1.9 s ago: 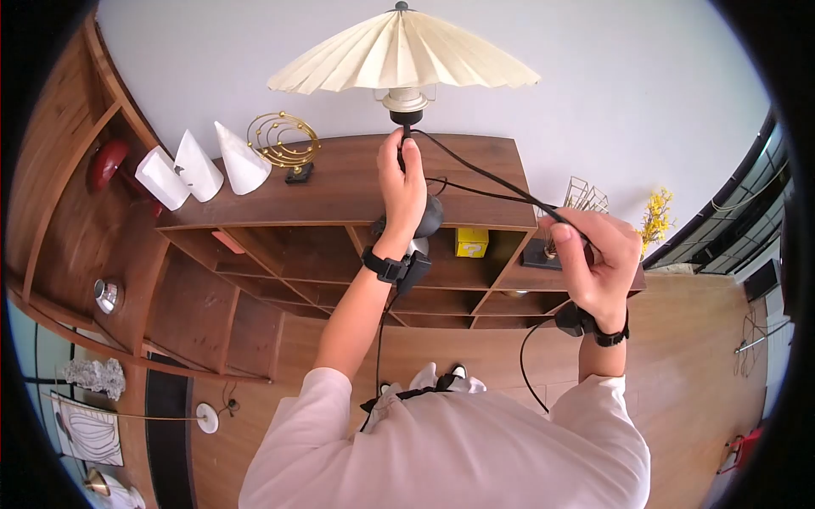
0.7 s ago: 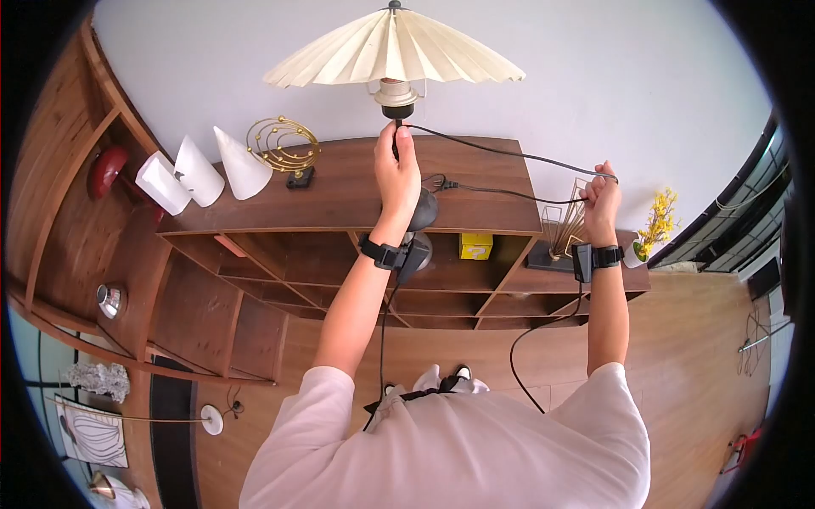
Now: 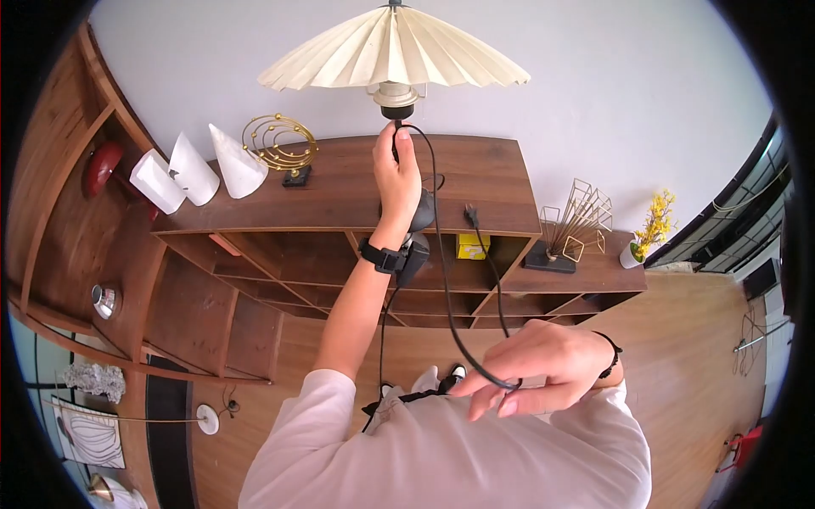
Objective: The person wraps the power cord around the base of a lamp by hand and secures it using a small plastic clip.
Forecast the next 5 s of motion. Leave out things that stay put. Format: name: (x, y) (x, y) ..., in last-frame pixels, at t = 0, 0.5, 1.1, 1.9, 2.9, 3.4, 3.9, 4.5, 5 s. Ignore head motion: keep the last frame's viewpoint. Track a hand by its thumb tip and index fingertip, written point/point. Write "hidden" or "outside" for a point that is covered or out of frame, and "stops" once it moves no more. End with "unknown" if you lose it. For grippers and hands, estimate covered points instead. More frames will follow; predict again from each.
black power cord with plug: (458, 341) (258, 221) (326, 184) (336, 195) (343, 171) (346, 313) (455, 134) (466, 132) (490, 119)
left hand: (403, 132)/(402, 125) (420, 134)/(409, 126) (380, 125)/(410, 137) (381, 121)/(411, 137) (384, 125)/(409, 138) (397, 127)/(413, 139) (404, 125)/(419, 136) (405, 123)/(419, 134) (398, 124)/(414, 136)
right hand: (498, 409)/(465, 394) (235, 284)/(251, 264) (281, 246)/(288, 209) (414, 108)/(395, 113) (382, 104)/(360, 124) (405, 113)/(405, 103) (459, 91)/(462, 79) (466, 111)/(471, 111) (494, 122)/(501, 131)

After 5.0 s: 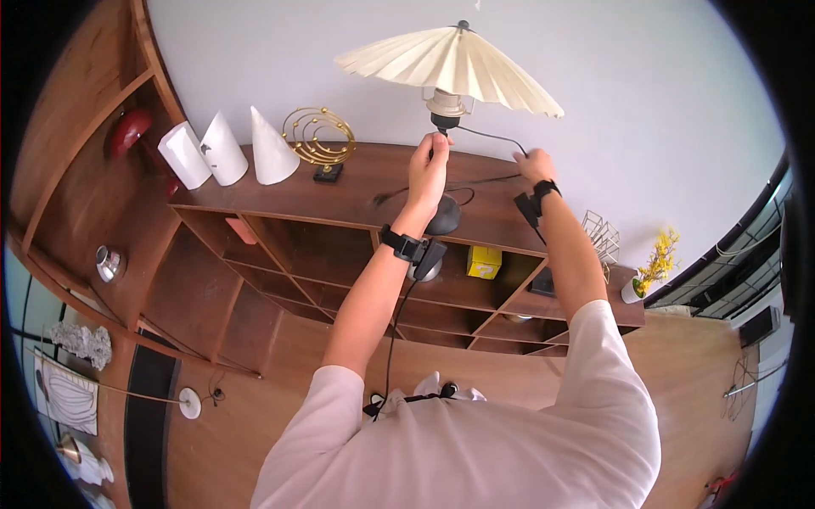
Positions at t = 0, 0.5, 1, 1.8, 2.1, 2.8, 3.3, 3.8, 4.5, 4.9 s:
black power cord with plug: (517, 145) (537, 156) (576, 177) (561, 223) (557, 249) (487, 246) (456, 257) (478, 251) (471, 252) (459, 249)
left hand: (441, 135)/(453, 149) (442, 136)/(452, 148) (440, 133)/(450, 141) (451, 140)/(456, 147) stops
right hand: (520, 148)/(526, 158) (559, 156)/(553, 169) (607, 190)/(599, 199) (610, 284)/(581, 285) (598, 327)/(566, 310) (500, 310)/(487, 304) (462, 321)/(452, 325) (491, 308)/(481, 313) (486, 310)/(476, 315) (464, 305)/(458, 292)

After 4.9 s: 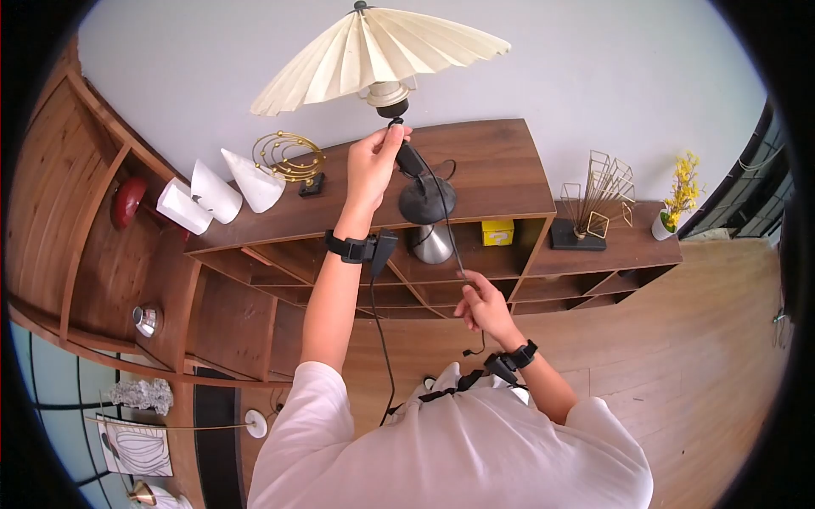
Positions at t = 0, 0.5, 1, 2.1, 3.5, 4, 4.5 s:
black power cord with plug: (450, 229) (412, 241) (392, 207) (423, 191) (411, 165) stops
right hand: (466, 287)/(460, 274) (435, 308)/(425, 274) (383, 253)/(381, 246) (425, 222)/(433, 202) (401, 186)/(415, 176) (406, 190)/(397, 182) (401, 164)/(401, 174)

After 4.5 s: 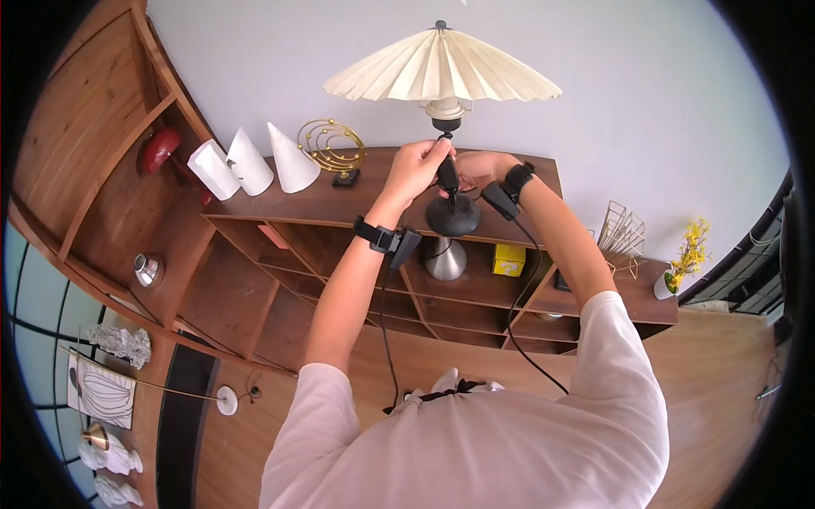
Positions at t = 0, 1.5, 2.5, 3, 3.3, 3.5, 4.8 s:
black power cord with plug: (450, 181) (501, 163) (524, 228) (500, 248) (483, 261) (473, 270) (514, 245)
right hand: (438, 176)/(436, 185) (555, 150)/(536, 150) (568, 244)/(560, 231) (518, 303)/(512, 297) (484, 334)/(475, 321) (470, 355)/(460, 339) (477, 321)/(500, 302)

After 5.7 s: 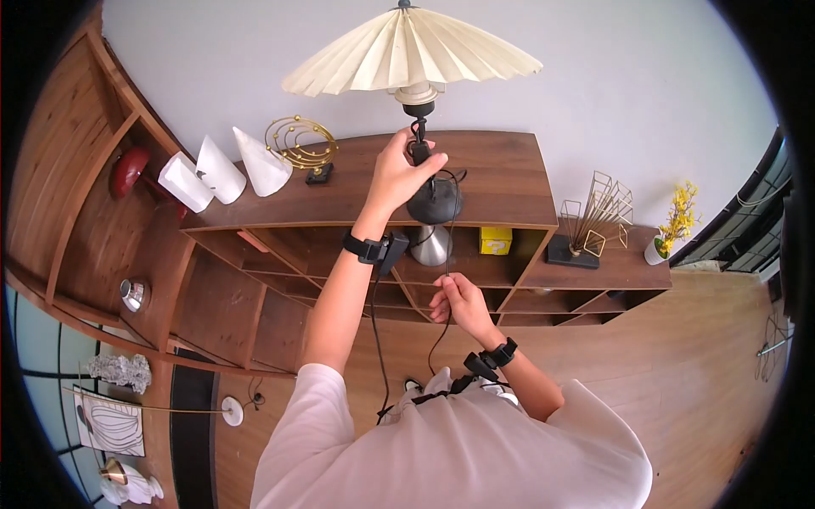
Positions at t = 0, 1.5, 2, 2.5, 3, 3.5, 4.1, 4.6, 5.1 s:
black power cord with plug: (452, 235) (410, 240) (393, 248) (376, 225) (404, 152) (411, 140) (408, 134) (418, 131) (441, 125)
left hand: (441, 156)/(427, 139) (378, 300)/(385, 294) (306, 294)/(312, 281) (302, 201)/(313, 176) (365, 114)/(379, 85) (372, 97)/(374, 78) (401, 136)/(399, 104) (444, 138)/(433, 127) (432, 125)/(433, 122)
right hand: (447, 278)/(437, 285) (454, 251)/(455, 245) (458, 212)/(465, 194) (442, 170)/(447, 144) (455, 148)/(441, 143) (432, 154)/(428, 152) (419, 150)/(434, 148) (427, 151)/(435, 143) (458, 136)/(458, 105)

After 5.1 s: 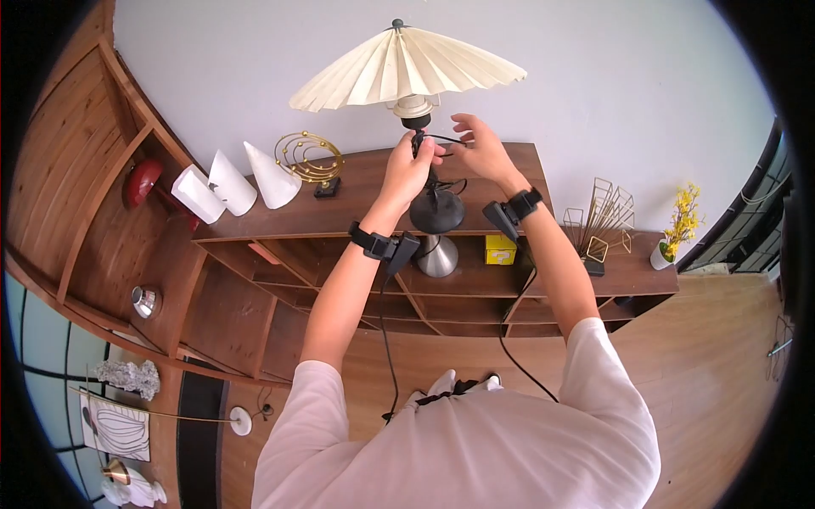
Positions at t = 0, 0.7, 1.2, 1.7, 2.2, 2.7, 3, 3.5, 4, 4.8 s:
black power cord with plug: (439, 137) (455, 123) (410, 167) (371, 142) (386, 141) (394, 140) (398, 138) (420, 134) stops
left hand: (430, 137)/(431, 135) (432, 134)/(435, 140) (431, 135)/(432, 145) (427, 138)/(419, 143) (436, 148)/(409, 141) (435, 166)/(391, 148) (431, 154)/(375, 131) (429, 140)/(393, 120) (427, 137)/(405, 121) (428, 135)/(419, 123)
right hand: (456, 147)/(456, 118) (483, 131)/(490, 127) (418, 201)/(415, 204) (322, 178)/(329, 188) (341, 153)/(345, 157) (348, 144)/(371, 128) (340, 151)/(373, 130) (347, 205)/(369, 158) (492, 148)/(483, 137) (428, 131)/(421, 127)

